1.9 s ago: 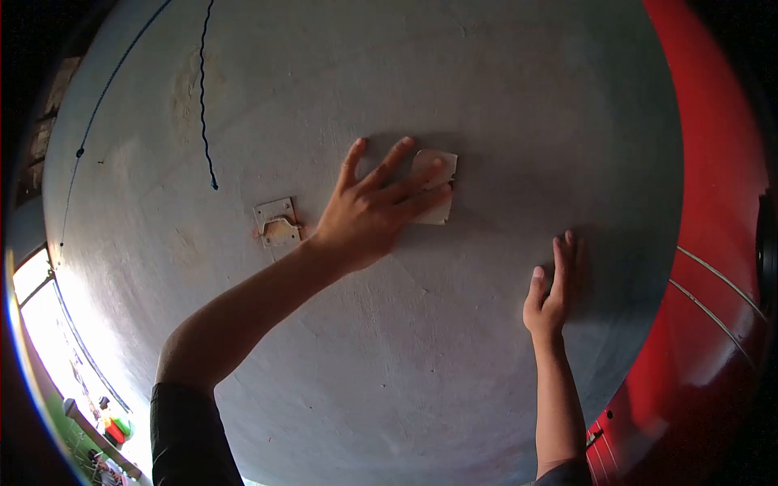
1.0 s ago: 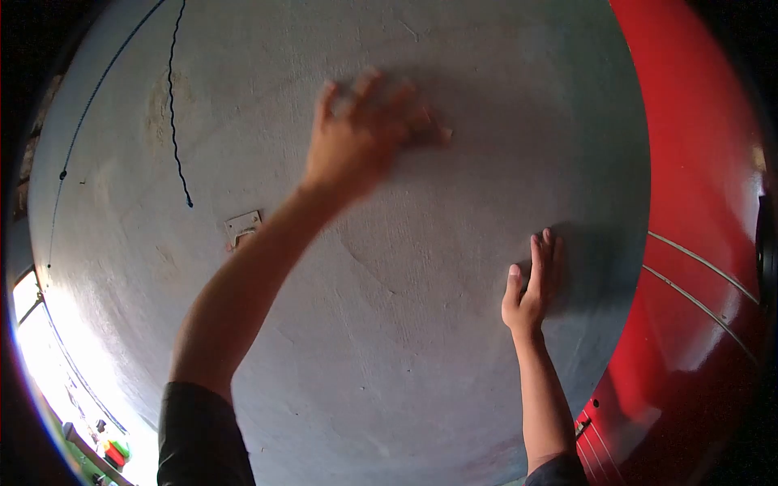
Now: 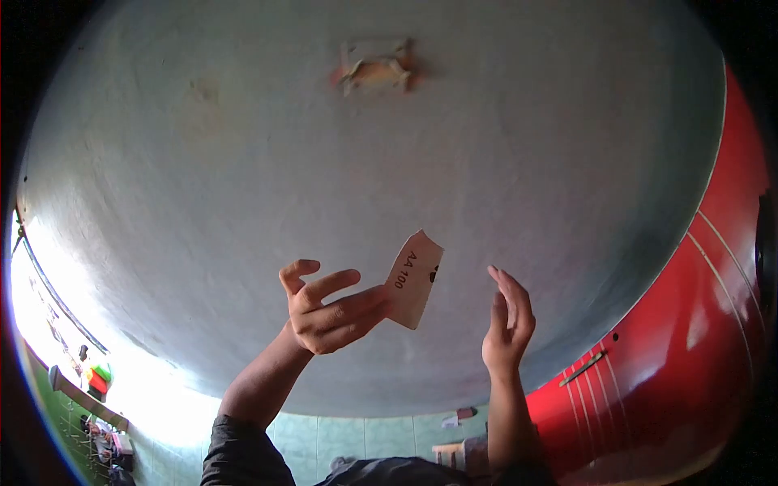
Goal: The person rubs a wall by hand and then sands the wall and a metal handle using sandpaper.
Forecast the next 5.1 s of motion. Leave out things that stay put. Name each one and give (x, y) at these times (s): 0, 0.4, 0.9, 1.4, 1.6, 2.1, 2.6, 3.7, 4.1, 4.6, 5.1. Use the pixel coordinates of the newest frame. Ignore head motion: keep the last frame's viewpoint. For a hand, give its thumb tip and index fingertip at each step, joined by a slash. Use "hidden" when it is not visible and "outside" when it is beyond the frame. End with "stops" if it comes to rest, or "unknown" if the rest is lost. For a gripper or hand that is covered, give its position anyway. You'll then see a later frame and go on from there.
small piece of sandpaper: (413, 279) (308, 315) (356, 266) (382, 259) (457, 245) (570, 213) (612, 191) (584, 122) (596, 124) hidden hidden
left hand: (388, 306)/(381, 311) (290, 335)/(286, 337) (224, 307)/(216, 296) (235, 311)/(226, 296) (239, 309)/(227, 293) (329, 294)/(304, 273) (361, 289)/(329, 270) (364, 288)/(329, 267) unknown
right hand: (497, 294)/(499, 271) (321, 306)/(335, 285) (367, 270)/(361, 256) (357, 269)/(390, 253) (429, 256)/(468, 242) (533, 223)/(561, 200) (598, 196)/(622, 180) (559, 154)/(568, 118) (579, 140)/(600, 101) (597, 116)/(608, 80) (596, 78)/(603, 49)

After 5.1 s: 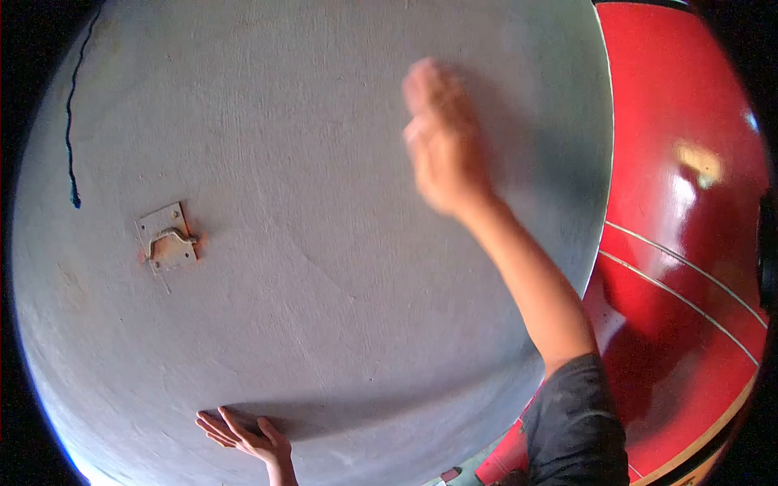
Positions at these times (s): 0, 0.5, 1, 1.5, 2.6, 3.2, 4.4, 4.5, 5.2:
small piece of sandpaper: hidden hidden (450, 251) hidden hidden (515, 97) hidden hidden hidden
left hand: (260, 418)/(218, 407) (259, 419)/(218, 407) (259, 421)/(218, 407) (267, 421)/(225, 407) (268, 421)/(227, 410) (265, 420)/(230, 407) stops
right hand: (413, 124)/(414, 81) (478, 88)/(483, 61) (449, 276)/(452, 243) (469, 347)/(484, 337) (484, 196)/(501, 171) (497, 108)/(507, 92) (493, 285)/(511, 271) (499, 187)/(518, 167) (488, 339)/(501, 330)

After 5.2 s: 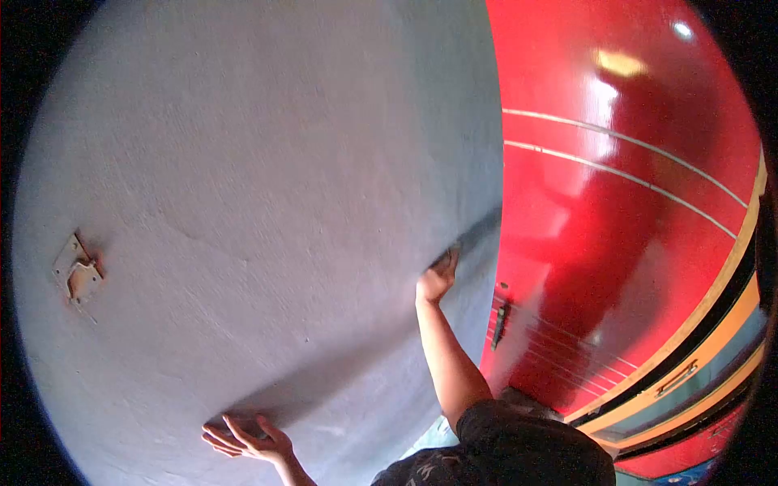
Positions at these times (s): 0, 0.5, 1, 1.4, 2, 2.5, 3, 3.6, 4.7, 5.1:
small piece of sandpaper: hidden (416, 222) (416, 268) (381, 320) (332, 391) (302, 421) (300, 421) hidden hidden hidden
left hand: (256, 417)/(220, 415) (262, 424)/(228, 420) (251, 448)/(217, 447) (213, 467)/(186, 467) outside/(165, 483) outside/(171, 485) outside/(171, 484) (208, 481)/(180, 476) (265, 428)/(231, 431) (273, 425)/(238, 428)
right hand: (443, 259)/(455, 248) (412, 246)/(420, 219) (410, 290)/(422, 267) (369, 358)/(380, 343) (327, 396)/(341, 382) (293, 428)/(307, 416) (295, 433)/(307, 420) (365, 375)/(380, 364) (427, 334)/(437, 324) (451, 316)/(453, 312)

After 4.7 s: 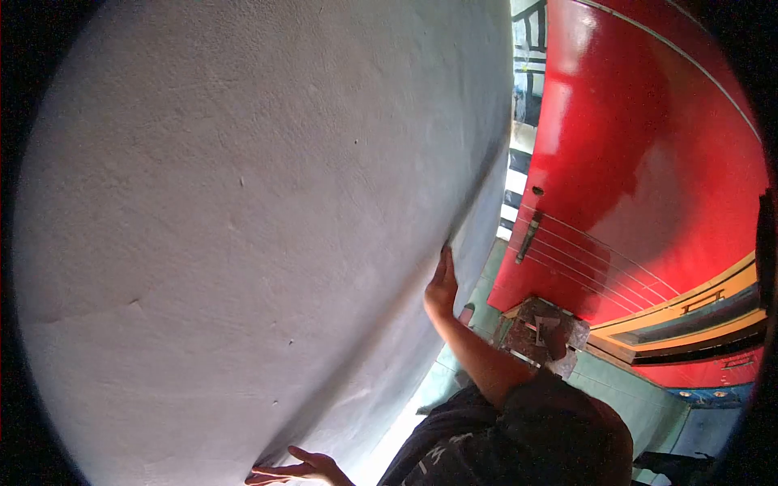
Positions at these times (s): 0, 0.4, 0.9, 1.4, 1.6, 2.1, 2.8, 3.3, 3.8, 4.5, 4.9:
small piece of sandpaper: hidden hidden (465, 150) (436, 34) (434, 30) (431, 20) (426, 7) outside outside hidden hidden
left hand: (284, 447)/(251, 467) (292, 443)/(257, 465) (287, 441)/(256, 464) (289, 435)/(252, 466) (292, 440)/(252, 467) (293, 441)/(251, 465) (293, 441)/(252, 470) (294, 434)/(253, 461) (292, 434)/(251, 460) (277, 436)/(230, 456) unknown
right hand: (439, 261)/(448, 245) (461, 230)/(462, 223) (456, 171)/(464, 149) (431, 69)/(442, 32) (449, 210)/(463, 176) (438, 121)/(452, 66) (428, 43)/(429, 6) (412, 41)/outside outside unknown

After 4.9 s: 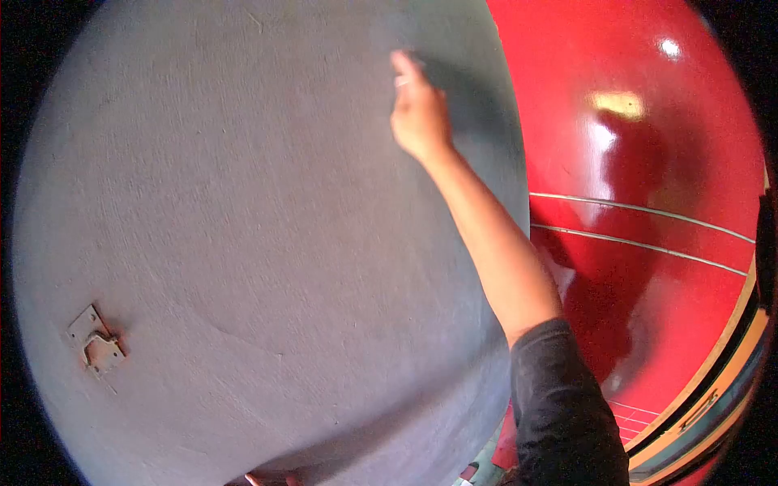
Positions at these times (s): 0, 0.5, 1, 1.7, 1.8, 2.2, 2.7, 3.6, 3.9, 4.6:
small piece of sandpaper: (411, 64) (471, 224) (463, 292) (452, 375) (450, 383) (445, 410) hidden hidden hidden hidden
right hand: (404, 83)/(398, 57) (470, 244)/(475, 220) (453, 314)/(472, 288) (460, 398)/(472, 384) (434, 445)/(443, 440) (446, 409)/(453, 400) (413, 449)/(419, 441) outside outside outside

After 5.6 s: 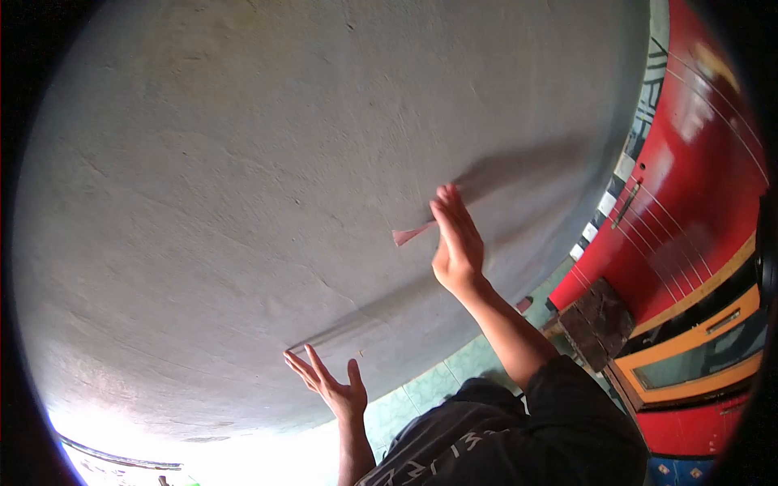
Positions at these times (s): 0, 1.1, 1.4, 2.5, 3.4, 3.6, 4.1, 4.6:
small piece of sandpaper: (413, 232) (321, 148) (186, 257) (155, 328) (75, 342) (45, 336) (68, 378) (66, 374)
left hand: (349, 361)/(308, 345) (323, 368)/(276, 357) (233, 384)/(195, 376) (225, 380)/(182, 376) (107, 372)/(86, 358) (84, 377)/(65, 363) (93, 386)/(75, 372) (115, 397)/(98, 387)
right hand: (452, 223)/(445, 196) (332, 196)/(297, 173) (211, 269)/(178, 260) (172, 346)/(152, 348) (93, 350)/(82, 358) (64, 346)/(53, 349) (74, 383)/(69, 380) (82, 384)/(73, 390)

